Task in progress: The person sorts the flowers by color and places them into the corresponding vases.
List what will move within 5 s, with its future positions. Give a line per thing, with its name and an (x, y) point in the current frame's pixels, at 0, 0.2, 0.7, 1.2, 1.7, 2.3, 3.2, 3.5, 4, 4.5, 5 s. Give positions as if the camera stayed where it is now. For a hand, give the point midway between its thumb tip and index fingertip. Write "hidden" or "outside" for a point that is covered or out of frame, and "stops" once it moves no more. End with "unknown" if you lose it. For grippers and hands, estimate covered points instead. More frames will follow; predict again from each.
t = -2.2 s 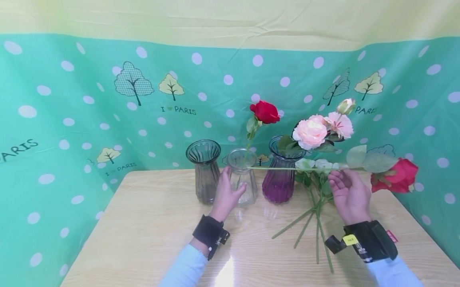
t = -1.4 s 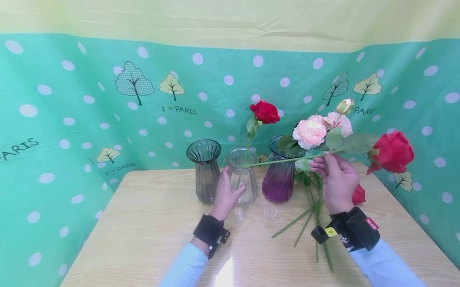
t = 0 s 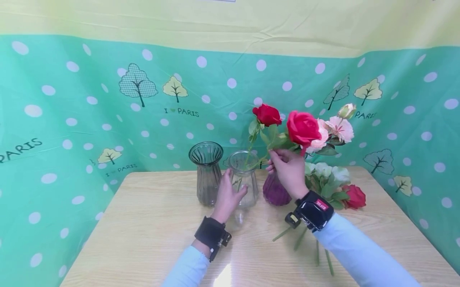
red rose: (286, 142) (273, 139) (254, 133) (251, 128) stops
red rose: (336, 201) (336, 201) (336, 201) (336, 201) (336, 201) (336, 201) (332, 197) (331, 197) (330, 196) (337, 191) (343, 173)
right hand: (267, 151) (259, 151) (245, 147) (245, 148) (256, 157) (289, 180) (331, 202) (327, 202) (327, 200) (339, 193) (350, 176)

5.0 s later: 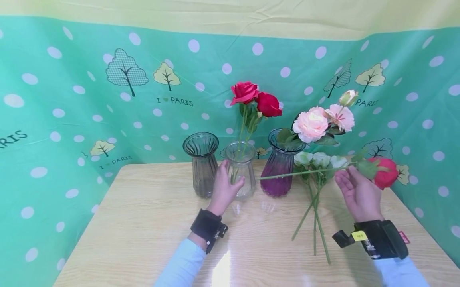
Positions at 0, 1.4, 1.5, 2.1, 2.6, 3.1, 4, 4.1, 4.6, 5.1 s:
red rose: (345, 168) (340, 140) (335, 140) (301, 127) (285, 126) (269, 127) (263, 127) (266, 127) (270, 127) (270, 127)
right hand: (349, 168) (322, 143) (318, 141) (284, 134) (267, 134) (254, 138) (248, 143) (250, 145) (254, 155) (283, 174)

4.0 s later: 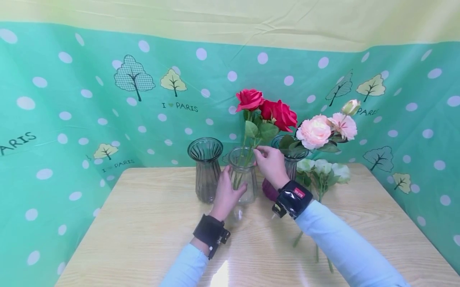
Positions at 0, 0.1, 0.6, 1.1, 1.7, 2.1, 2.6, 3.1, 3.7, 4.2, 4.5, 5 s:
red rose: (267, 132) (270, 133) (280, 133) stops
large pale green rose: (312, 182) (312, 182) (312, 182) (312, 182) (312, 182) (312, 182) (312, 182) (323, 196) (323, 197) (337, 197) hidden hidden
left hand: (235, 175) (236, 175) (236, 175) (235, 175) (213, 179) (197, 178) (198, 173) stops
right hand: (252, 148) (253, 150) (258, 160) (286, 180) (326, 183) (328, 193) (317, 194) (313, 197) (313, 199) (317, 190) (318, 189) (312, 177)

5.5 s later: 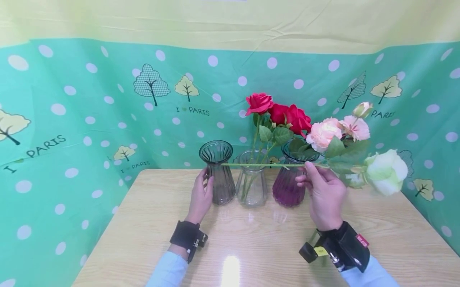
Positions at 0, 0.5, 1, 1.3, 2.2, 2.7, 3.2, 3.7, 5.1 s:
large pale green rose: (334, 167) (334, 159) (316, 150) (304, 145) (297, 137) (281, 135) (265, 135) (238, 140) (214, 154)
right hand: (307, 164) (304, 155) (283, 149) (272, 147) (266, 142) (252, 142) (238, 146) (217, 151) (214, 167)

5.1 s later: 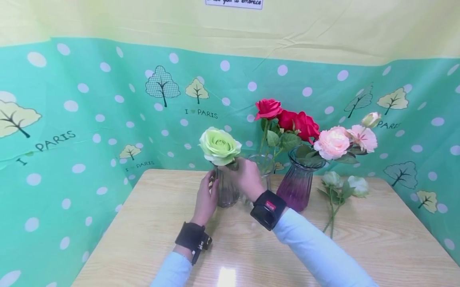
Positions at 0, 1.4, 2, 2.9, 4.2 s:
pale green rose: (331, 195) (331, 195) (331, 195) (336, 194) (359, 175)
right hand: (222, 168) (333, 187) (337, 203) (336, 208) (334, 178)

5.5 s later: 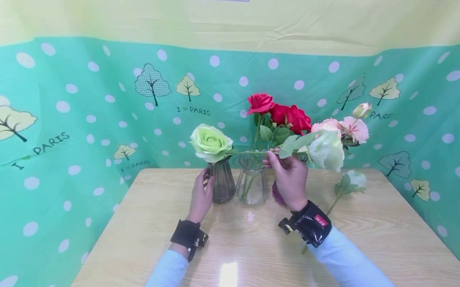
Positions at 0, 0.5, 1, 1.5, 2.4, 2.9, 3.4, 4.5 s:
pale green rose: (296, 150) (282, 144) (260, 146) (242, 149) (225, 155) (220, 155) (228, 152) (228, 152)
right hand: (267, 153) (253, 149) (237, 158) (228, 154) (217, 159) (216, 161) (240, 169) (342, 194)

